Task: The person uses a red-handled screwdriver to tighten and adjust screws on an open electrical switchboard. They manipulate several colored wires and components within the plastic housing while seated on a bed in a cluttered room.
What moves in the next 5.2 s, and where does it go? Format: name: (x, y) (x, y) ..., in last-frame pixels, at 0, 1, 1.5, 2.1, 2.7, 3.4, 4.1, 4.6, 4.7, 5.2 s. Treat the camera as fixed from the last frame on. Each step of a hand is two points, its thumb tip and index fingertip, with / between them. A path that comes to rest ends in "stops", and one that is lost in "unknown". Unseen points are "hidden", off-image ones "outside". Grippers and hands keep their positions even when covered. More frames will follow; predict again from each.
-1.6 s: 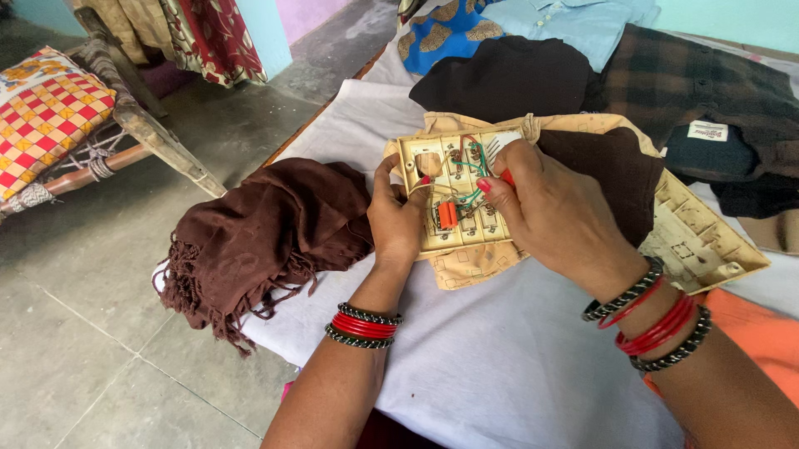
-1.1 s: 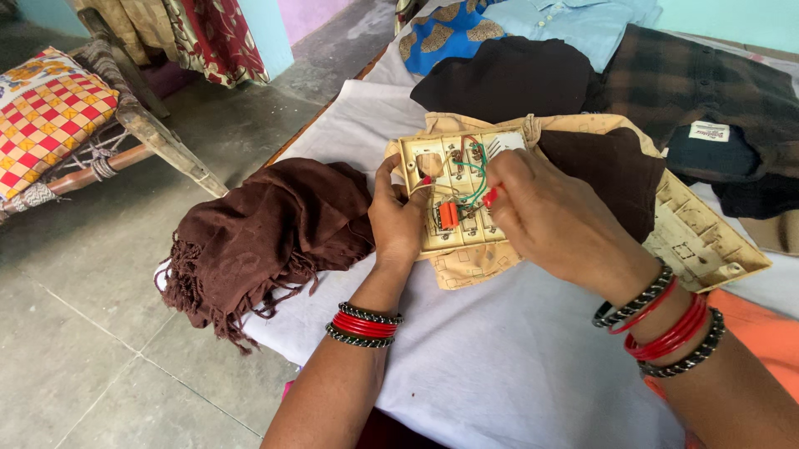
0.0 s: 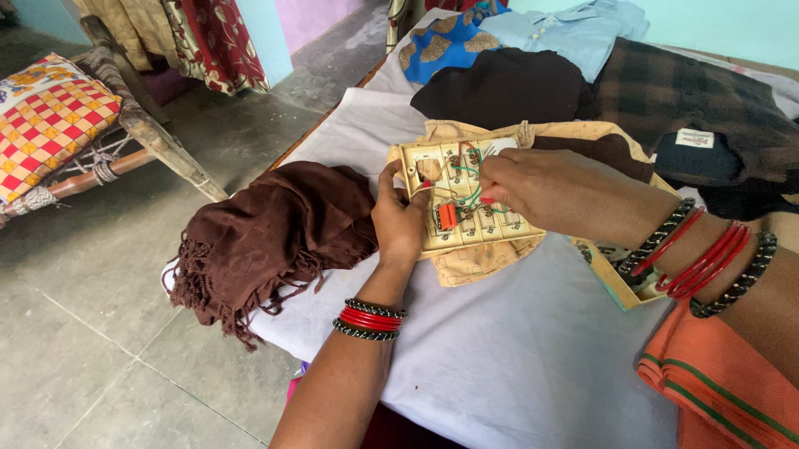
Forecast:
red-handled screwdriver: (488, 197) (497, 191) (490, 195) (482, 199) (494, 198) (491, 196) (531, 167) (526, 170) (527, 173) (522, 178)
right hand: (487, 202)/(503, 191) (499, 187)/(534, 197) (498, 209)/(473, 208) (481, 203)/(487, 195) (501, 209)/(486, 193) (516, 196)/(484, 192) (515, 181)/(524, 161) (511, 185)/(516, 172) (512, 189)/(520, 179) (507, 193)/(516, 181)

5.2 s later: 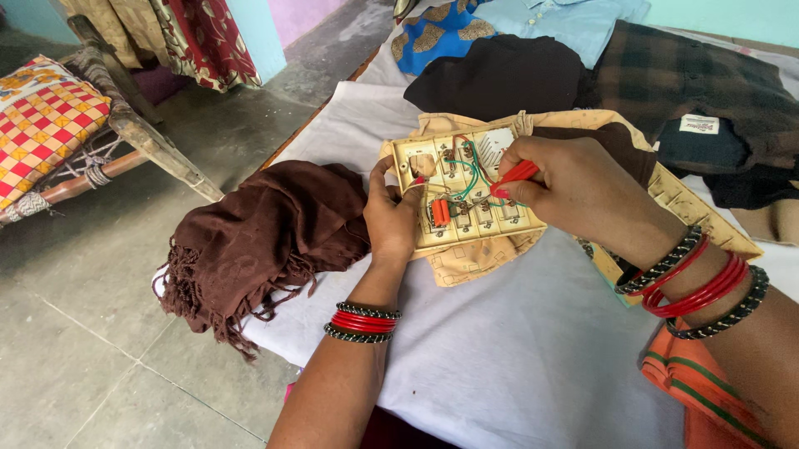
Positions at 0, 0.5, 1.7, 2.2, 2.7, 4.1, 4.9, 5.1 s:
red-handled screwdriver: (514, 175) (510, 175) (484, 190) (476, 194) (477, 205) (510, 172) (506, 174) (494, 178)
right hand: (499, 191)/(508, 178) (496, 190)/(506, 182) (483, 186)/(522, 187) (490, 196)/(477, 188) (518, 220)/(485, 228) (500, 185)/(511, 177) (494, 188)/(505, 181) (482, 183)/(490, 175)

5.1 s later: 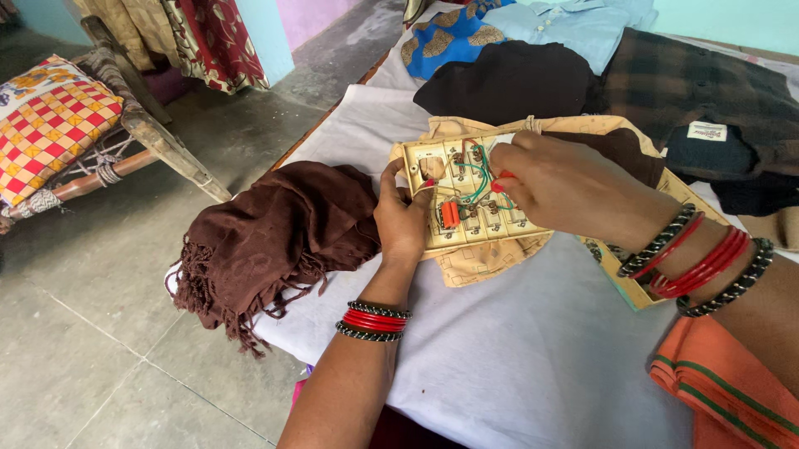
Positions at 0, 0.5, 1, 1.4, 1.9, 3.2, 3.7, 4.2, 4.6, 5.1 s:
red-handled screwdriver: (504, 178) (487, 193) (496, 186) (495, 187) (564, 135) (503, 190) (507, 201) stops
right hand: (493, 183)/(500, 175) (502, 192)/(486, 182) (498, 187)/(517, 172) (505, 189)/(516, 174) (564, 144)/(556, 131) (517, 192)/(495, 183) (507, 207)/(497, 187) (508, 207)/(498, 190) stops

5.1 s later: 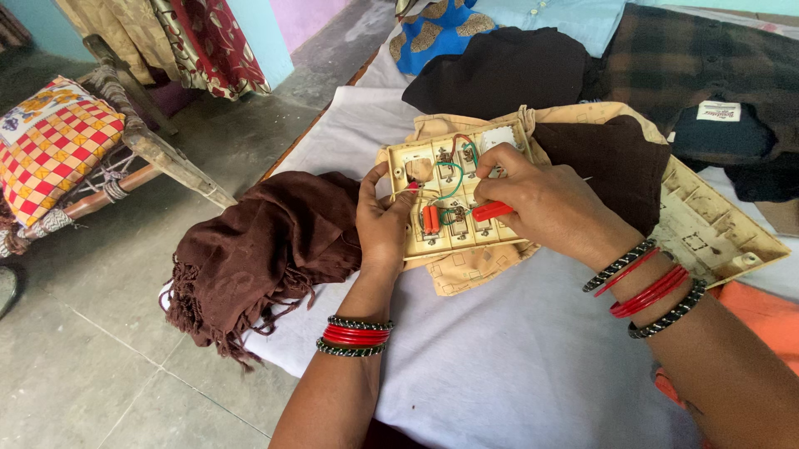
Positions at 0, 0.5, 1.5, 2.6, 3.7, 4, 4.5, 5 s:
red-handled screwdriver: (494, 210) (492, 209) (484, 209) (485, 208) (483, 210) (484, 211) (488, 208) (479, 215)

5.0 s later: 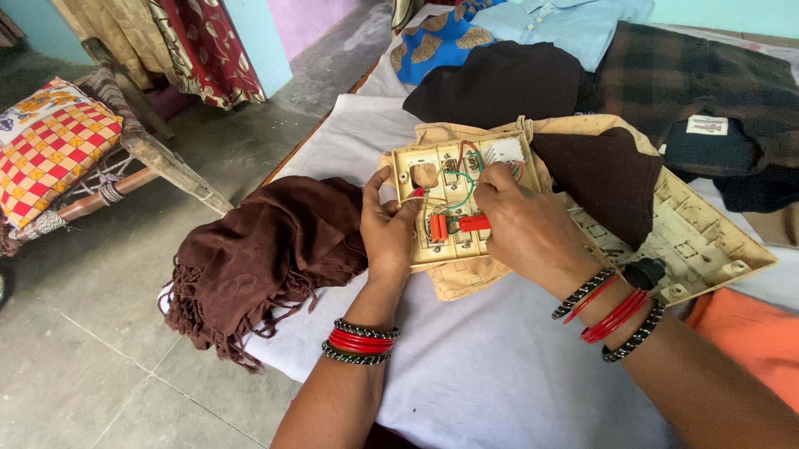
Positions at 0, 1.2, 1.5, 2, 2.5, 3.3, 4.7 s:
red-handled screwdriver: (477, 222) (517, 152) (497, 170) (493, 172) (496, 168) (492, 172) (474, 180)
right hand: (498, 225)/(487, 198) (499, 169)/(499, 171) (486, 180)/(483, 180) (483, 188)/(483, 186) (481, 185)/(486, 153) (477, 186)/(480, 156) (465, 187)/(461, 162)

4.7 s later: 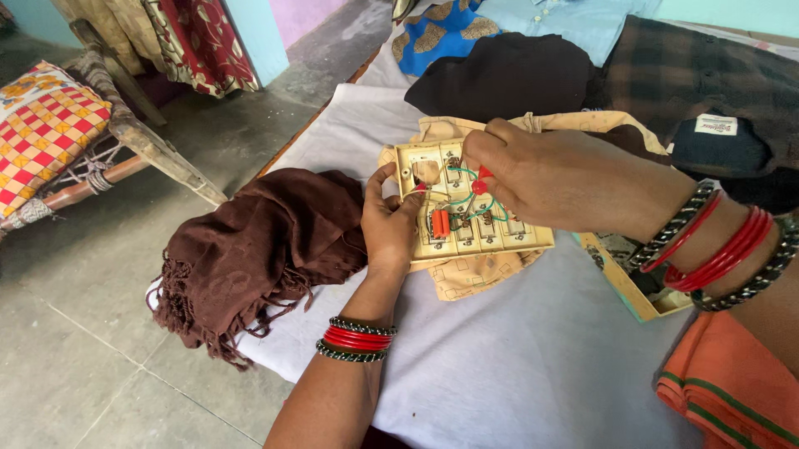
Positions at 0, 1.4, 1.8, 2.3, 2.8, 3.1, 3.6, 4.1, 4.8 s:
red-handled screwdriver: (483, 176) (483, 175) (481, 175) (486, 177) (485, 174) (477, 169) (564, 138) (536, 155) (497, 193)
left hand: (419, 193)/(393, 168) (419, 194)/(393, 168) (420, 195)/(394, 169) (421, 195)/(393, 170) (419, 194)/(391, 168) (417, 196)/(389, 171) (418, 197)/(388, 170) (425, 203)/(397, 164) (444, 228)/(437, 198)
right hand: (473, 183)/(470, 157) (470, 185)/(472, 152) (476, 189)/(501, 174) (489, 185)/(478, 163) (489, 186)/(493, 173) (484, 182)/(488, 169) (551, 123)/(557, 131) (501, 162)/(497, 156) (474, 200)/(471, 191)

